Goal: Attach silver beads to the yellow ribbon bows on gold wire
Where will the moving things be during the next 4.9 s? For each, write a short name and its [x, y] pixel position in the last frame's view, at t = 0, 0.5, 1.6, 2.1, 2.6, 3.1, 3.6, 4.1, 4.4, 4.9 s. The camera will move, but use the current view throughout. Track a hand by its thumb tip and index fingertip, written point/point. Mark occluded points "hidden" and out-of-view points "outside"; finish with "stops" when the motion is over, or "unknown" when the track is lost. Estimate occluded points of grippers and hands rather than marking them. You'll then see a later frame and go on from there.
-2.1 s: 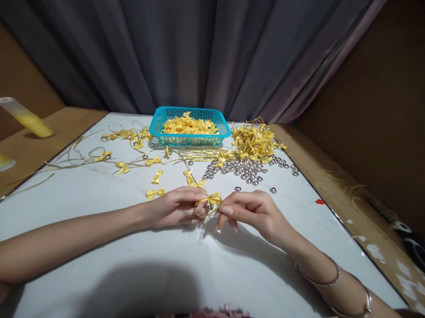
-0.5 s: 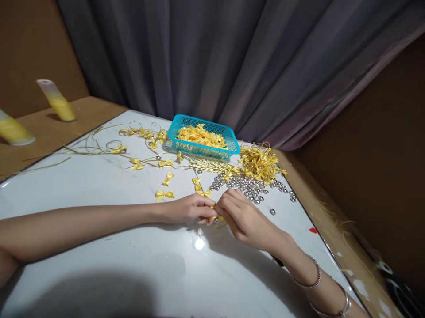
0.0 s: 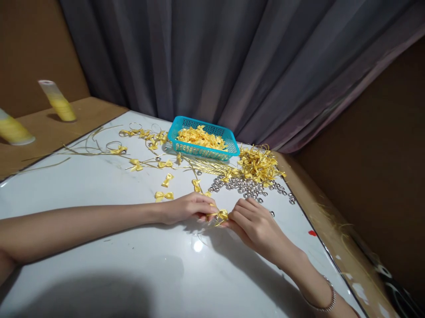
yellow ribbon bow with gold wire loop and bead: [220, 216] [216, 218] [215, 219] [216, 218] [216, 222] [217, 225] [217, 227] stops
needle with yellow thread: hidden hidden [215, 208] [261, 186] [302, 186] [343, 186] [225, 218] [232, 226] [232, 227] hidden
left hand: [218, 210]/[208, 220] [219, 221]/[207, 229] [217, 217]/[208, 226] [216, 219]/[207, 225] [216, 221]/[205, 229] [216, 225]/[203, 232] [218, 226]/[204, 234] [219, 224]/[207, 235] stops
right hand: [222, 221]/[233, 228] [215, 221]/[224, 224] [215, 212]/[222, 223] [266, 178]/[265, 199] unknown

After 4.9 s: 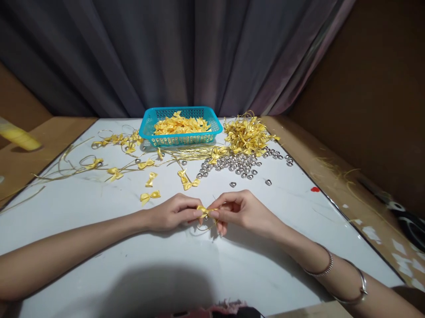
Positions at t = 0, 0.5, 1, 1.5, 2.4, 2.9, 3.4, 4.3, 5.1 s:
yellow ribbon bow with gold wire loop and bead: [205, 213] [205, 212] [204, 213] [207, 210] [205, 210] [206, 203] [205, 197] stops
needle with yellow thread: hidden hidden hidden hidden [214, 198] [227, 190] [208, 204] [207, 208] [208, 208]
left hand: [203, 212]/[198, 226] [205, 216]/[196, 225] [204, 206]/[200, 225] [206, 212]/[201, 225] [207, 209]/[202, 223] [205, 201]/[203, 215] [202, 195]/[198, 213] [202, 196]/[204, 208] [202, 197]/[206, 210]
right hand: [207, 213]/[209, 217] [207, 214]/[209, 218] [209, 213]/[208, 218] [212, 212]/[208, 212] [213, 213]/[207, 215] [235, 187]/[222, 174] [205, 208]/[207, 218] [206, 208]/[213, 225] [207, 210]/[216, 227]

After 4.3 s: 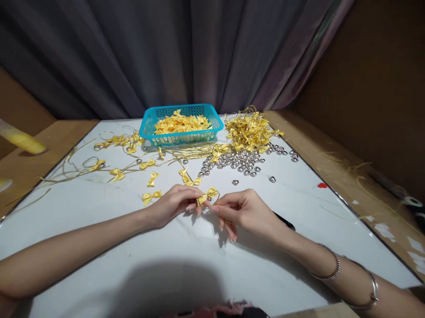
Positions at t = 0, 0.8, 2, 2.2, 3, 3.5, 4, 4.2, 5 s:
needle with yellow thread: [209, 207] [209, 207] [211, 202] [210, 201] [208, 198] [207, 195] [206, 203] [214, 200] [199, 191]
left hand: [203, 195]/[205, 207] [203, 196]/[208, 209] [203, 193]/[203, 208] [204, 192]/[205, 208] [204, 191]/[203, 206] [205, 194]/[202, 210] [202, 194]/[192, 207] [204, 201]/[196, 213] [202, 202]/[200, 215]
right hand: [208, 207]/[215, 224] [208, 210]/[218, 226] [214, 204]/[215, 219] [214, 205]/[211, 216] [213, 204]/[210, 215] [210, 208]/[215, 226] [214, 206]/[211, 211] [216, 196]/[222, 201] [200, 187]/[219, 200]

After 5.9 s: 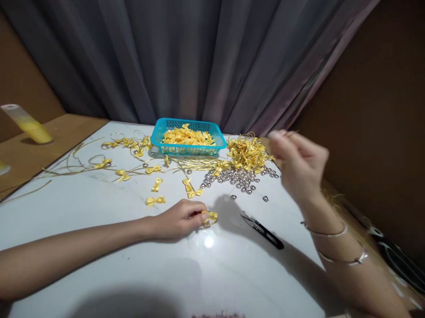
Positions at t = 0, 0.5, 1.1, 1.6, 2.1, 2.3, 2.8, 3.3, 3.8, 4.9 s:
yellow ribbon bow with gold wire loop and bead: [210, 216] [210, 219] [210, 225] [211, 233] [210, 238] [211, 237] [211, 243] [212, 226] [210, 224] [214, 204]
needle with yellow thread: [276, 141] [311, 139] [215, 227] hidden hidden hidden hidden [217, 218] [336, 141] [214, 208]
left hand: [207, 216]/[195, 225] [207, 216]/[197, 227] [210, 223]/[202, 235] [209, 230]/[204, 238] [207, 241]/[201, 244] [210, 233]/[200, 242] [206, 246]/[199, 251] [212, 228]/[202, 237] [210, 226]/[201, 234] [212, 209]/[216, 217]
right hand: [274, 135]/[283, 162] [331, 125]/[318, 141] [218, 229]/[216, 238] [216, 235]/[213, 248] [215, 240]/[213, 254] [217, 238]/[214, 251] [217, 245]/[213, 257] [222, 218]/[218, 225] [347, 119]/[324, 123] [217, 214]/[216, 224]

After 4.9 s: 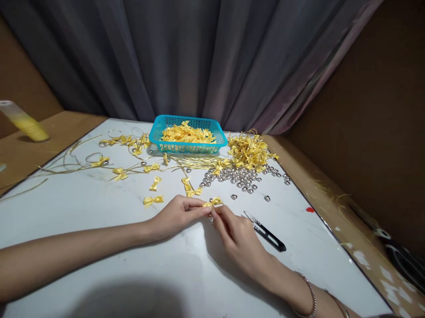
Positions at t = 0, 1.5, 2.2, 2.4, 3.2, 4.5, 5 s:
yellow ribbon bow with gold wire loop and bead: [212, 204] [211, 213] [210, 214] [211, 222] [211, 207] [213, 208] [215, 206]
needle with yellow thread: [213, 208] [220, 216] [216, 227] [210, 216] [211, 221] hidden hidden
left hand: [210, 209]/[215, 218] [211, 218]/[208, 228] [207, 217]/[207, 229] [207, 225]/[206, 237] [208, 213]/[206, 226] [211, 211]/[215, 222] [214, 209]/[214, 221]
right hand: [216, 215]/[214, 225] [223, 216]/[229, 226] [224, 229]/[227, 240] [211, 213]/[214, 222] [218, 237]/[211, 228] [209, 225]/[203, 229] [210, 223]/[204, 231]

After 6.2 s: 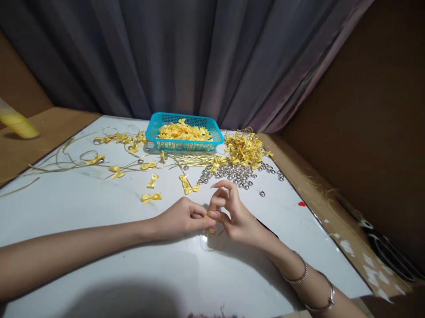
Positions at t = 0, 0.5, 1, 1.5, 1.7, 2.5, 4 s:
yellow ribbon bow with gold wire loop and bead: [211, 218] [213, 222] [214, 220] [215, 229] [214, 233] [214, 232] [217, 226]
needle with yellow thread: [211, 215] [210, 217] [213, 208] [228, 197] [250, 171] hidden [221, 205]
left hand: [216, 223]/[213, 232] [215, 225]/[216, 234] [215, 223]/[216, 233] [216, 234]/[216, 242] [215, 238]/[215, 247] [216, 238]/[215, 246] [218, 229]/[218, 238]
right hand: [213, 216]/[212, 191] [213, 215]/[209, 188] [214, 201]/[218, 183] [231, 183]/[240, 167] [254, 162]/[267, 151] [232, 235]/[209, 208] [223, 197]/[230, 211]

